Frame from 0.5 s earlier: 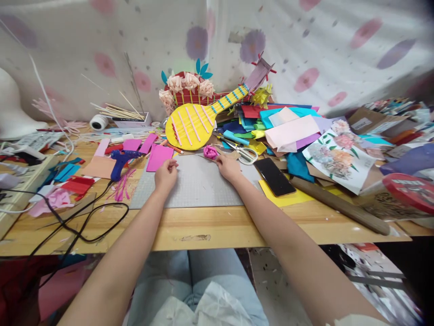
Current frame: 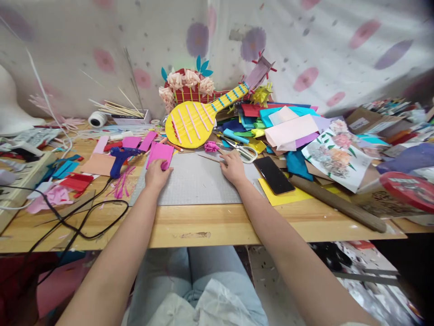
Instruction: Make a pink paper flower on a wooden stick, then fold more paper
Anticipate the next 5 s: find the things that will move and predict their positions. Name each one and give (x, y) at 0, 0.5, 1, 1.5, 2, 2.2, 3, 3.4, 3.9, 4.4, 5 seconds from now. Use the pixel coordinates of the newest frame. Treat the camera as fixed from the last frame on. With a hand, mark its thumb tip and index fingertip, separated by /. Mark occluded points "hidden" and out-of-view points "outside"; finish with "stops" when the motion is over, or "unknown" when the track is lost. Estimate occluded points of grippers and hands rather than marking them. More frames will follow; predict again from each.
thin wooden stick: (212, 159) (210, 161) (212, 161) (212, 160) (213, 159) (215, 155) (217, 156) (231, 160) stops
single pink paper sheet: hidden hidden hidden hidden (160, 153) (161, 154) (185, 151) (197, 168) stops
left hand: (172, 168)/(168, 162) (164, 161)/(164, 164) (170, 167)/(169, 164) (162, 163)/(162, 165) (162, 164)/(160, 163) (163, 163)/(160, 162) (185, 169)/(188, 167) (182, 172)/(184, 172) (180, 169)/(178, 162) stops
right hand: (222, 162)/(219, 157) (222, 162)/(218, 160) (226, 164)/(219, 163) (226, 161)/(219, 163) (225, 161)/(219, 162) (225, 161)/(220, 159) (218, 164)/(215, 147) (210, 171)/(207, 171) (208, 167)/(210, 171) stops

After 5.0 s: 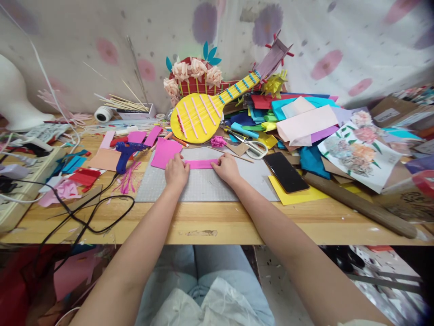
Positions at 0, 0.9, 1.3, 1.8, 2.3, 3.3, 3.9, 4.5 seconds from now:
single pink paper sheet: (201, 164) (200, 164) (200, 165) (201, 166) (208, 161) (208, 155) stops
left hand: (187, 164)/(184, 158) (200, 166)/(190, 163) (182, 167)/(187, 163) (192, 167)/(191, 162) (207, 174)/(204, 171) (196, 164)/(196, 158) (197, 171)/(203, 166) (199, 173)/(204, 172)
right hand: (212, 163)/(216, 166) (205, 165)/(211, 160) (217, 163)/(213, 160) (217, 164)/(212, 156) (216, 160)/(210, 161) (217, 165)/(209, 165) (209, 168)/(207, 167) (208, 165)/(208, 160)

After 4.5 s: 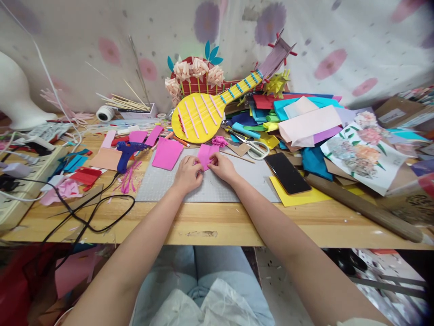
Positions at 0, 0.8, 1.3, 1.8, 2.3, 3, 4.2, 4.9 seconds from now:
left hand: (199, 173)/(204, 172) (201, 173)/(208, 171) (200, 173)/(208, 172) (198, 172)/(205, 174) (190, 172)/(199, 161) (198, 171)/(203, 171) (199, 167)/(201, 165) (203, 172)/(202, 167)

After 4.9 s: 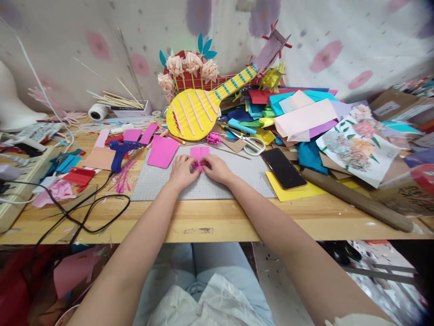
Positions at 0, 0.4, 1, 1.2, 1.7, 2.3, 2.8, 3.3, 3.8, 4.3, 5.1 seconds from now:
left hand: (199, 169)/(198, 165) (199, 167)/(198, 165) (186, 165)/(195, 162) (188, 168)/(199, 159) (183, 166)/(190, 164) (193, 162)/(195, 159) (191, 166)/(193, 159) (191, 161)/(189, 158) (190, 168)/(191, 167) (190, 168)/(190, 168) (195, 165)/(195, 165)
right hand: (205, 167)/(200, 165) (202, 166)/(199, 164) (200, 168)/(198, 159) (208, 159)/(204, 155) (219, 154)/(215, 148) (214, 157)/(210, 153) (195, 172)/(196, 166) (198, 168)/(195, 162) (199, 165)/(201, 165) (200, 163)/(201, 164) (202, 163)/(201, 161)

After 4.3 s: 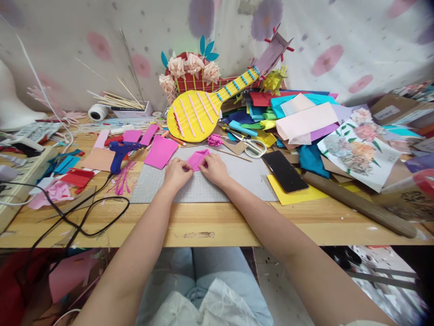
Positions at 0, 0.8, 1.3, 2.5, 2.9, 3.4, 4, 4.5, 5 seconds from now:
left hand: (190, 170)/(190, 170) (196, 167)/(195, 167) (193, 169)/(195, 167) (188, 173)/(198, 165) (193, 169)/(196, 162) (193, 169)/(196, 158) (193, 167)/(195, 158) (194, 167)/(193, 167) (189, 167)/(194, 167)

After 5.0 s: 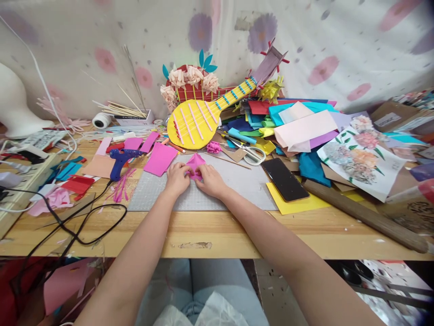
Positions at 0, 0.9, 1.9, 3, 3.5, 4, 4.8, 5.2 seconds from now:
left hand: (188, 175)/(193, 174) (196, 180)/(193, 174) (194, 183)/(193, 173) (191, 180)/(193, 174) (192, 181)/(193, 171) (193, 182)/(194, 169) (193, 181)/(195, 168) (177, 164)/(180, 166)
right hand: (196, 179)/(195, 174) (202, 176)/(196, 172) (198, 177)/(196, 174) (198, 178)/(195, 174) (197, 178)/(196, 173) (197, 178)/(196, 173) (197, 179)/(195, 174) (206, 170)/(202, 167)

